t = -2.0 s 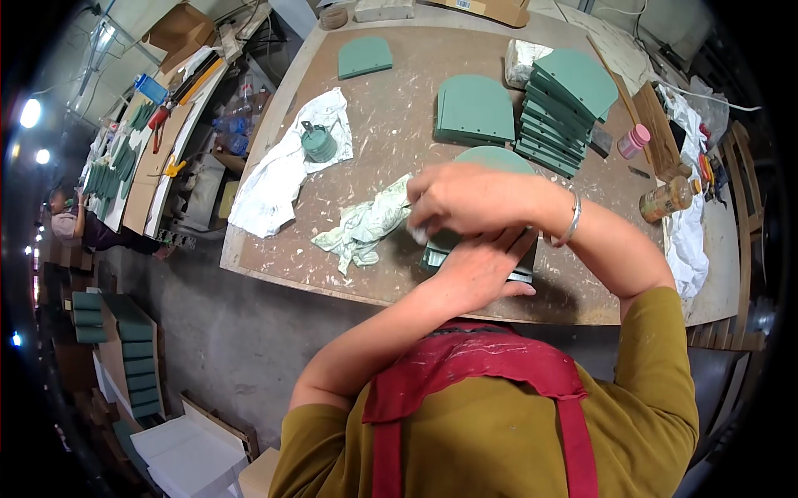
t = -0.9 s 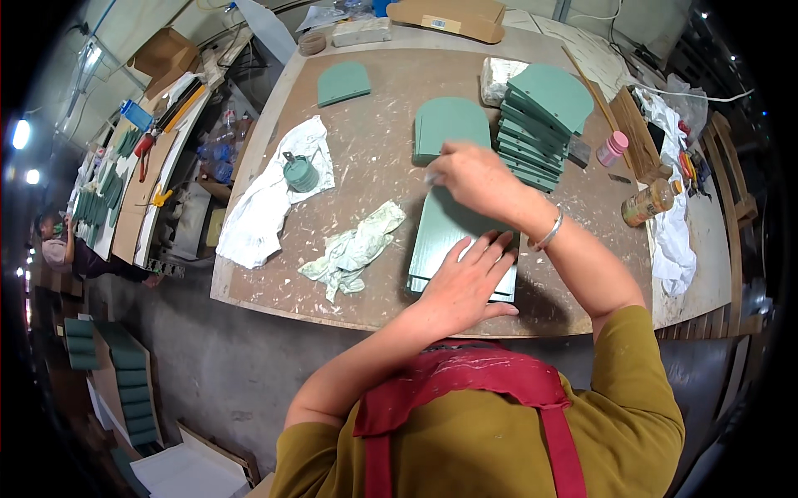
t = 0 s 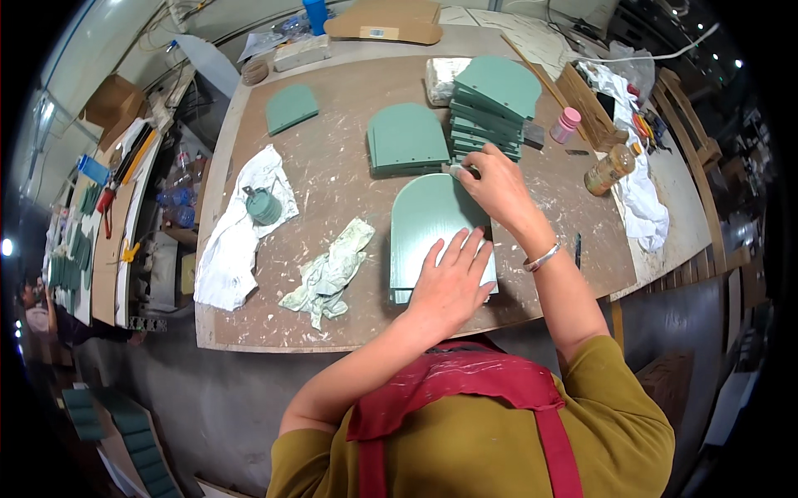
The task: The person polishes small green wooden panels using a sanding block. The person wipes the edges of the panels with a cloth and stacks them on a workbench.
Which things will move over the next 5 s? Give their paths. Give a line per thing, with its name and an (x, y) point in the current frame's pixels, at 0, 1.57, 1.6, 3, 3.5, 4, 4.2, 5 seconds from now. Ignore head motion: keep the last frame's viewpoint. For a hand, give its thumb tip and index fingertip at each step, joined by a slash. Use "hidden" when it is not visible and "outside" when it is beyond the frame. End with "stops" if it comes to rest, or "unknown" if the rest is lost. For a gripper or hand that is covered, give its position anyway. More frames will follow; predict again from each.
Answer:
small green-stained sanding block: (459, 171) (526, 281) (525, 282) (520, 292) (538, 265) (441, 178) (447, 184) (443, 191)
crumpled green-stained wiping cloth: (330, 273) (330, 273) (330, 273) (330, 273) (330, 273) (472, 280) (489, 282) (444, 281)
left hand: (488, 286)/(486, 245) (429, 247)/(440, 206) (426, 244)/(441, 202) (441, 255)/(457, 209) (341, 272)/(344, 234) (443, 302)/(467, 265) (460, 297)/(482, 281) (410, 311)/(422, 281)
right hand: (461, 172)/(470, 170) (525, 301)/(527, 276) (526, 299)/(530, 273) (514, 304)/(529, 288) (546, 269)/(541, 252) (449, 164)/(437, 167) (457, 174)/(444, 173) (446, 184)/(438, 183)

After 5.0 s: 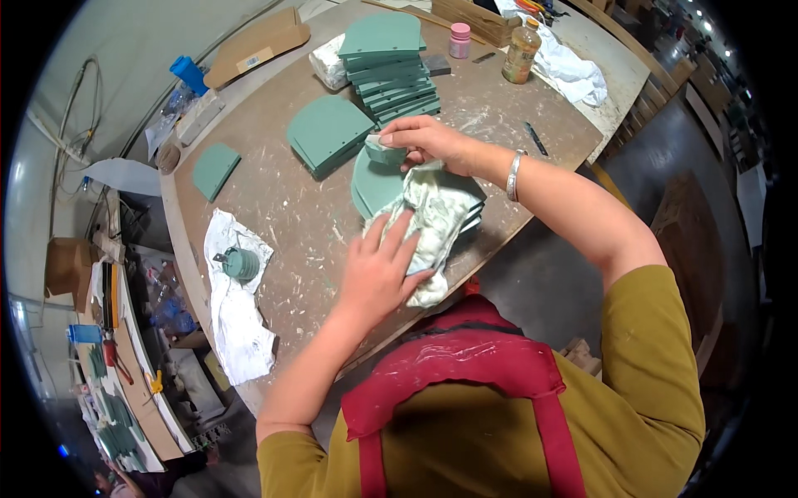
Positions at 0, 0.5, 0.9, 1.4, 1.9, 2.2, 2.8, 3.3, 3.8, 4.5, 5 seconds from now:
small green-stained sanding block: (384, 149) (407, 144) (397, 166) (398, 180) (375, 240) (375, 238) (371, 235) (364, 240) (361, 241) (365, 243) (363, 231)
crumpled green-stained wiping cloth: (431, 224) (403, 215) (358, 206) (351, 158) (369, 162) (373, 142) (400, 125) (433, 123) (470, 160) (493, 158) (328, 207)
left hand: (419, 270)/(413, 237) (394, 257)/(404, 220) (346, 246)/(355, 214) (351, 207)/(359, 177) (365, 196)/(363, 168) (379, 156)/(367, 136) (401, 134)/(390, 129) (423, 135)/(421, 127) (450, 163)/(455, 148) (469, 168)/(479, 153) (324, 195)/(320, 190)
right hand: (383, 142)/(376, 146) (418, 134)/(406, 133) (405, 158)/(391, 155) (408, 168)/(390, 171) (382, 242)/(370, 233) (381, 236)/(369, 230) (377, 236)/(366, 232) (371, 241)/(363, 237) (366, 244)/(361, 239) (365, 255)/(361, 237) (370, 238)/(360, 223)

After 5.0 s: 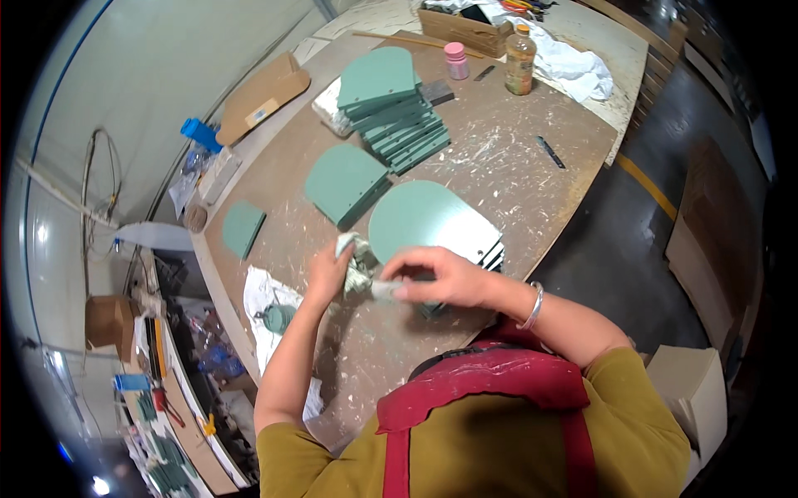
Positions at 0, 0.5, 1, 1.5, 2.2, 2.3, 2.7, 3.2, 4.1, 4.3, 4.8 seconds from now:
small green-stained sanding block: (388, 290) (513, 185) (522, 151) (451, 162) (368, 233) (363, 247) (368, 253) (420, 175) (444, 190) (493, 217) (500, 224)
crumpled green-stained wiping cloth: (355, 261) (359, 292) stops
green arched wooden panel: (431, 234) (434, 236) (407, 174) (442, 246) (435, 246) (435, 247) (436, 248) (433, 241) (437, 239) stops
left hand: (351, 247)/(347, 241) (393, 225)/(382, 210) (390, 224)/(373, 191) (473, 290)/(447, 252) (477, 253)/(441, 221) stops
right hand: (395, 297)/(384, 282) (530, 176)/(506, 167) (536, 140)/(518, 137) (461, 164)/(447, 157) (379, 229)/(361, 225) (369, 245)/(355, 241) (375, 250)/(364, 249) (427, 169)/(415, 166) (462, 190)/(439, 181) (512, 216)/(485, 205) (516, 228)/(495, 212)

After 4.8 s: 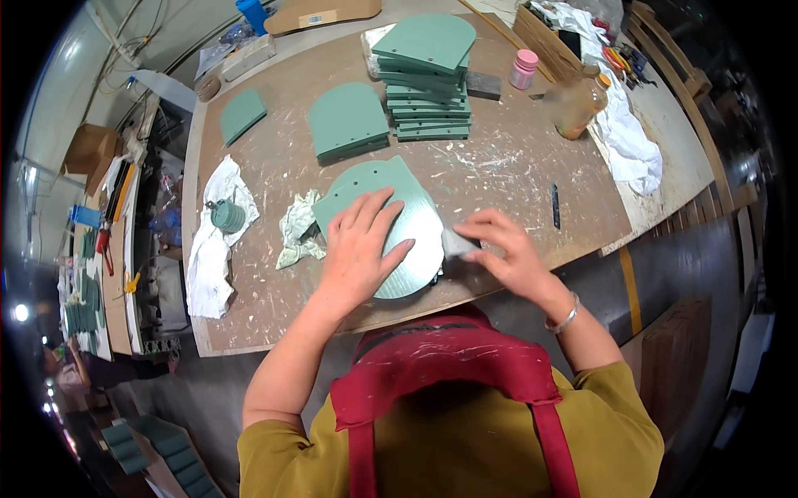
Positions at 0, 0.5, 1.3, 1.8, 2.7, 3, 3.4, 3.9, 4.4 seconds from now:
small green-stained sanding block: (458, 244) (462, 246) (451, 273) (456, 261) (450, 234) (410, 294) (414, 283) (454, 322) (391, 195)
green arched wooden panel: (383, 230) (382, 236) (372, 239) (367, 239) (370, 239) (368, 237) (369, 239) (366, 241) (355, 241)
green arched wooden panel: (360, 168) (360, 168) (356, 293) (376, 295) (332, 297) (332, 297) (336, 301) (330, 299) (326, 296)
left hand: (407, 247)/(398, 206) (384, 258)/(412, 219) (383, 255)/(414, 222) (369, 250)/(405, 218) (393, 256)/(415, 213) (394, 253)/(411, 209) (399, 248)/(412, 206) (386, 245)/(411, 208) (301, 216)/(300, 207)
right hand: (471, 257)/(459, 230) (466, 265)/(472, 235) (445, 291)/(460, 271) (453, 275)/(469, 254) (449, 250)/(463, 230) (415, 305)/(426, 288) (414, 302)/(423, 282) (447, 335)/(465, 314) (398, 194)/(395, 178)

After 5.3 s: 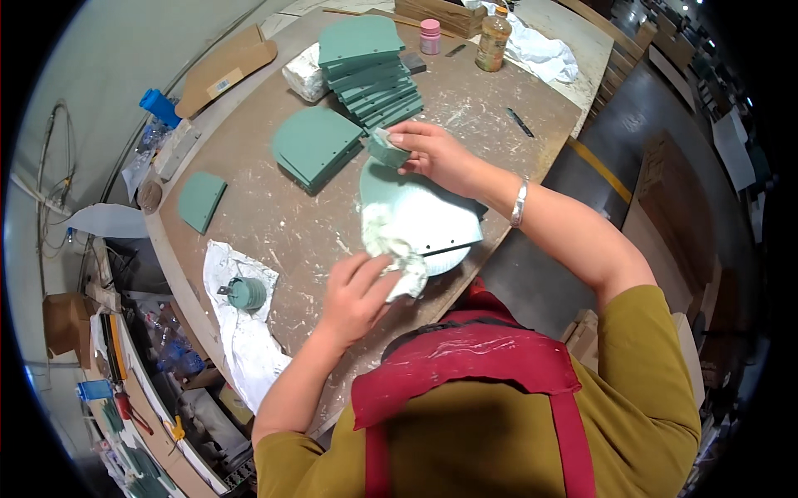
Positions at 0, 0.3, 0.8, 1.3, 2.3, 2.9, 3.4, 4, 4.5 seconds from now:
small green-stained sanding block: (387, 148) (389, 150) (401, 193) (397, 208) (366, 243) (368, 251) (368, 251) (474, 141) (493, 134)
crumpled green-stained wiping cloth: (393, 251) (352, 260) (343, 223) (365, 181) (395, 111) (495, 154) (435, 120) (339, 258) (339, 258)
green arched wooden panel: (418, 207) (417, 204) (416, 201) (416, 198) (426, 187) (434, 198) (426, 189) (416, 205) (308, 141)
left hand: (393, 295)/(397, 269) (353, 252)/(346, 234) (349, 211)/(346, 202) (363, 191)/(351, 178) (392, 124)/(388, 121) (467, 170)/(476, 154) (416, 125)/(412, 118) (373, 214)/(365, 217) (278, 157)/(281, 169)
right hand: (393, 136)/(381, 140) (397, 136)/(384, 138) (414, 187)/(396, 180) (408, 200)/(390, 191) (374, 248)/(368, 235) (371, 257)/(367, 239) (370, 260)/(365, 243) (487, 136)/(469, 128) (508, 128)/(490, 124)

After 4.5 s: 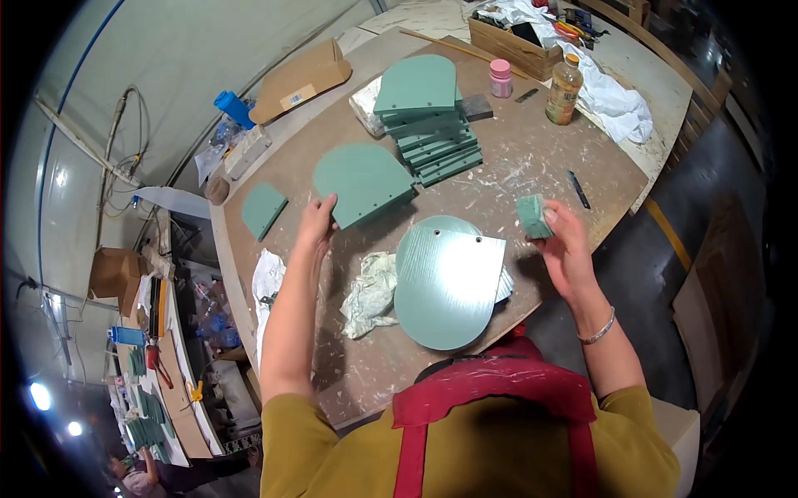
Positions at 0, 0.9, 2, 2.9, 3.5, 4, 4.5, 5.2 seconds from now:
small green-stained sanding block: (534, 217) (518, 269) (502, 217) (386, 287) (387, 244) (395, 211) (416, 198) (485, 221)
green arched wooden panel: (448, 284) (441, 273) (437, 260) (429, 276) (431, 263) (430, 254) (434, 257) (438, 252)
left hand: (333, 192)/(336, 203) (390, 261)/(391, 257) (413, 216)/(400, 197) (512, 291)/(480, 240) (509, 296)/(482, 245) (506, 298)/(480, 248) (479, 281)/(464, 237) (473, 278)/(460, 237)
right hand: (549, 214)/(533, 204) (531, 265)/(516, 257) (518, 212)/(504, 211) (393, 282)/(380, 281) (390, 236)/(381, 238) (403, 206)/(394, 204) (423, 196)/(417, 192) (491, 224)/(490, 214)

